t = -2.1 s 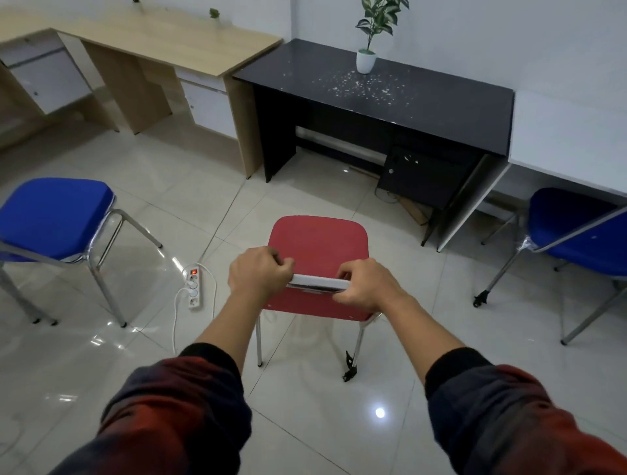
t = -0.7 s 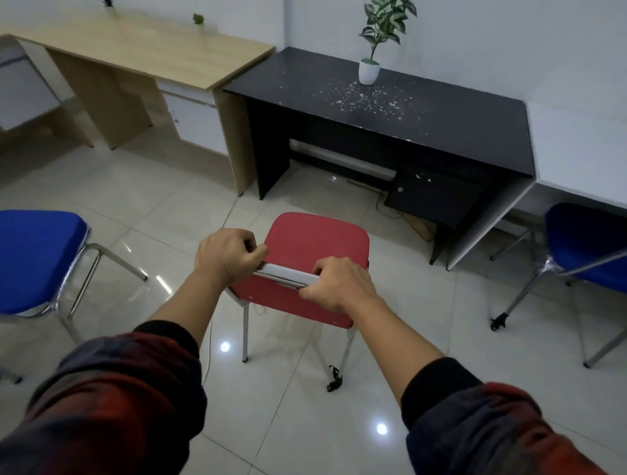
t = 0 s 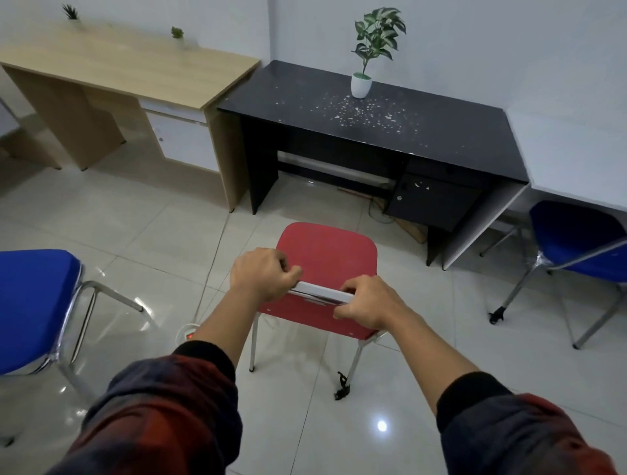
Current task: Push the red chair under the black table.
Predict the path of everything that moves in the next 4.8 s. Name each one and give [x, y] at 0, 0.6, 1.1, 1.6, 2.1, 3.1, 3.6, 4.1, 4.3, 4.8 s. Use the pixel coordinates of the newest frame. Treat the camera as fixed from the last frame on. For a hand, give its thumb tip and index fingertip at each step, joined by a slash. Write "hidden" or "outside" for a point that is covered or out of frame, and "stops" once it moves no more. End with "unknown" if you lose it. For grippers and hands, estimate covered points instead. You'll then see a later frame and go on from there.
red padded chair with chrome frame: [321, 281] [310, 265] [319, 257] [331, 245] [353, 232] [365, 190] [351, 195] [353, 182] [342, 175] [313, 162]
left hand: [293, 267]/[278, 278] [272, 240]/[260, 250] [298, 234]/[283, 244] [327, 207]/[299, 232] [353, 195]/[326, 221] [356, 159]/[332, 175] [322, 182]/[311, 194] [333, 164]/[320, 176] [324, 158]/[309, 170] [301, 151]/[285, 160]
right hand: [333, 313]/[334, 302] [306, 286]/[312, 276] [331, 276]/[337, 268] [342, 221]/[356, 252] [375, 206]/[390, 229] [377, 161]/[383, 178] [359, 185]/[365, 198] [369, 169]/[372, 182] [356, 167]/[363, 184] [330, 167]/[338, 178]

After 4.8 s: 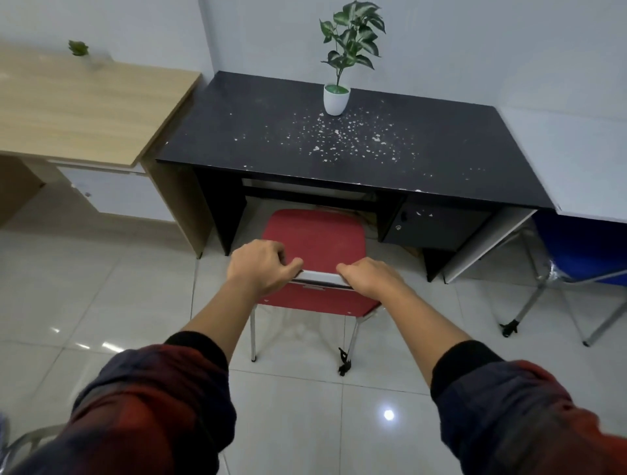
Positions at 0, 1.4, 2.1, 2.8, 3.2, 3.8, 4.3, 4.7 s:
red padded chair with chrome frame: [315, 266] [305, 218] [278, 202] [317, 195] [310, 195] [302, 184] [296, 184] [306, 182]
left hand: [298, 258]/[275, 270] [295, 210]/[281, 222] [260, 186]/[252, 195] [299, 180]/[291, 193] [286, 177]/[277, 190] [281, 167]/[275, 177] [278, 162]/[270, 175] [288, 161]/[279, 173]
right hand: [340, 267]/[355, 284] [332, 217]/[335, 233] [297, 197]/[300, 212] [337, 185]/[343, 200] [326, 183]/[334, 201] [320, 172]/[327, 186] [314, 170]/[320, 184] [325, 166]/[329, 178]

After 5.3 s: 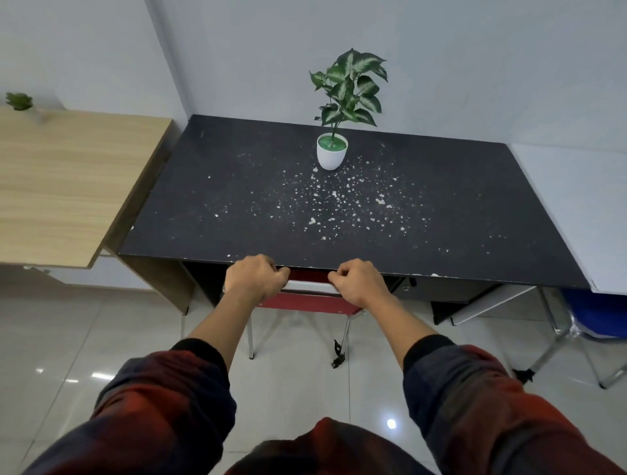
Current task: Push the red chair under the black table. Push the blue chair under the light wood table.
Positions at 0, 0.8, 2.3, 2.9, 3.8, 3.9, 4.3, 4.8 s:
left hand: [284, 269]/[272, 284] [283, 274]/[266, 275] [262, 310]/[249, 284] [259, 386]/[261, 378] outside outside unknown
right hand: [331, 275]/[341, 291] [340, 267]/[348, 281] [301, 315]/[329, 287] [308, 367]/[308, 363] outside outside outside unknown

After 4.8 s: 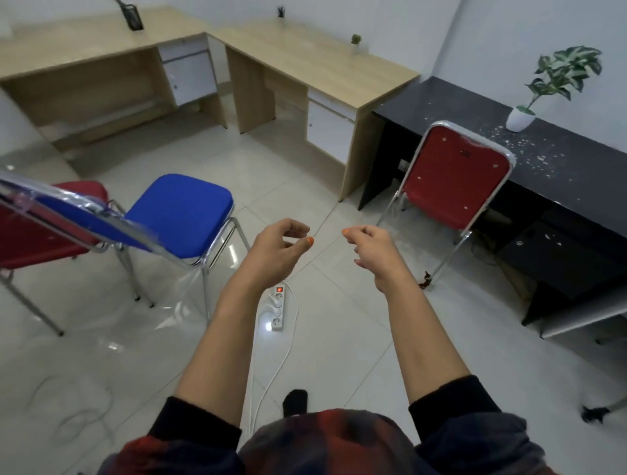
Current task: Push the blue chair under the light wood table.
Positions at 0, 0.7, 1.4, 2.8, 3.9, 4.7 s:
blue padded chair with chrome frame: [167, 223] [167, 223] [167, 223] [182, 231] [196, 228] [209, 213]
left hand: [309, 235]/[308, 227] [271, 325]/[271, 309] [20, 308]/[24, 311] [30, 207]/[46, 188] [39, 182]/[55, 181] [99, 143]/[92, 161]
right hand: [346, 230]/[344, 233] [304, 280]/[304, 285] [83, 272]/[85, 274] [45, 205]/[55, 193] [60, 190]/[77, 190] [109, 164]/[125, 163]

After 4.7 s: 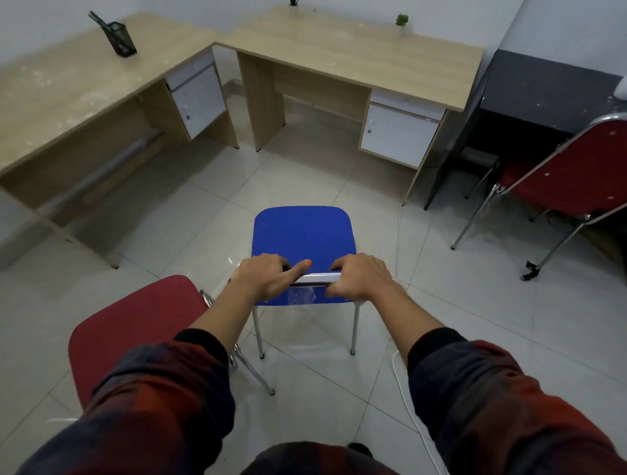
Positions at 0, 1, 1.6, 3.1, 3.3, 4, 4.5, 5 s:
blue padded chair with chrome frame: [304, 262] [307, 244] [301, 233] [295, 216] [297, 211] [296, 196] [292, 184] [302, 169]
left hand: [308, 262]/[283, 282] [309, 235]/[287, 254] [292, 208]/[275, 224] [277, 189]/[264, 204] [288, 183]/[274, 199] [287, 159]/[275, 172] [273, 144]/[263, 159] [299, 125]/[288, 140]
right hand: [327, 287]/[329, 273] [334, 253]/[336, 243] [317, 227]/[322, 220] [303, 212]/[308, 204] [313, 205]/[316, 197] [310, 179]/[314, 173] [298, 162]/[302, 158] [320, 142]/[324, 138]

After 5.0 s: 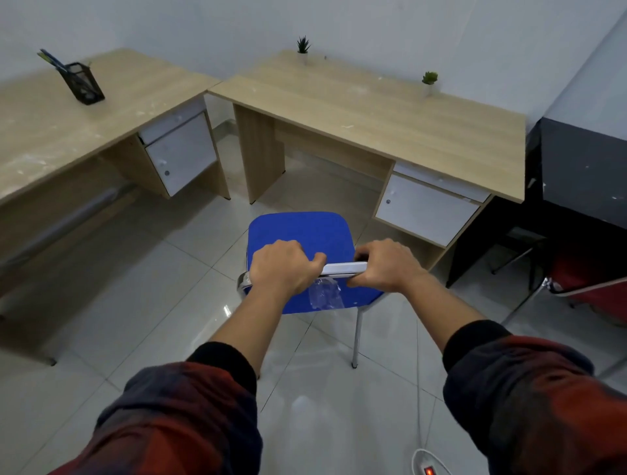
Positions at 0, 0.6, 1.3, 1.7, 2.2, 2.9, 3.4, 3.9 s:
blue padded chair with chrome frame: [309, 262] [313, 236] [316, 215] [302, 198] [296, 180] [266, 164] [260, 149] [280, 135]
left hand: [316, 250]/[297, 268] [322, 224]/[300, 243] [326, 209]/[305, 228] [291, 191]/[275, 205] [284, 170]/[268, 184] [271, 160]/[252, 171] [248, 137]/[237, 147] [274, 139]/[257, 145]
right hand: [347, 278]/[353, 266] [347, 250]/[355, 243] [345, 234]/[350, 226] [312, 214]/[320, 209] [302, 191]/[311, 187] [283, 186]/[301, 186] [258, 164]/[277, 167] [285, 136]/[298, 156]

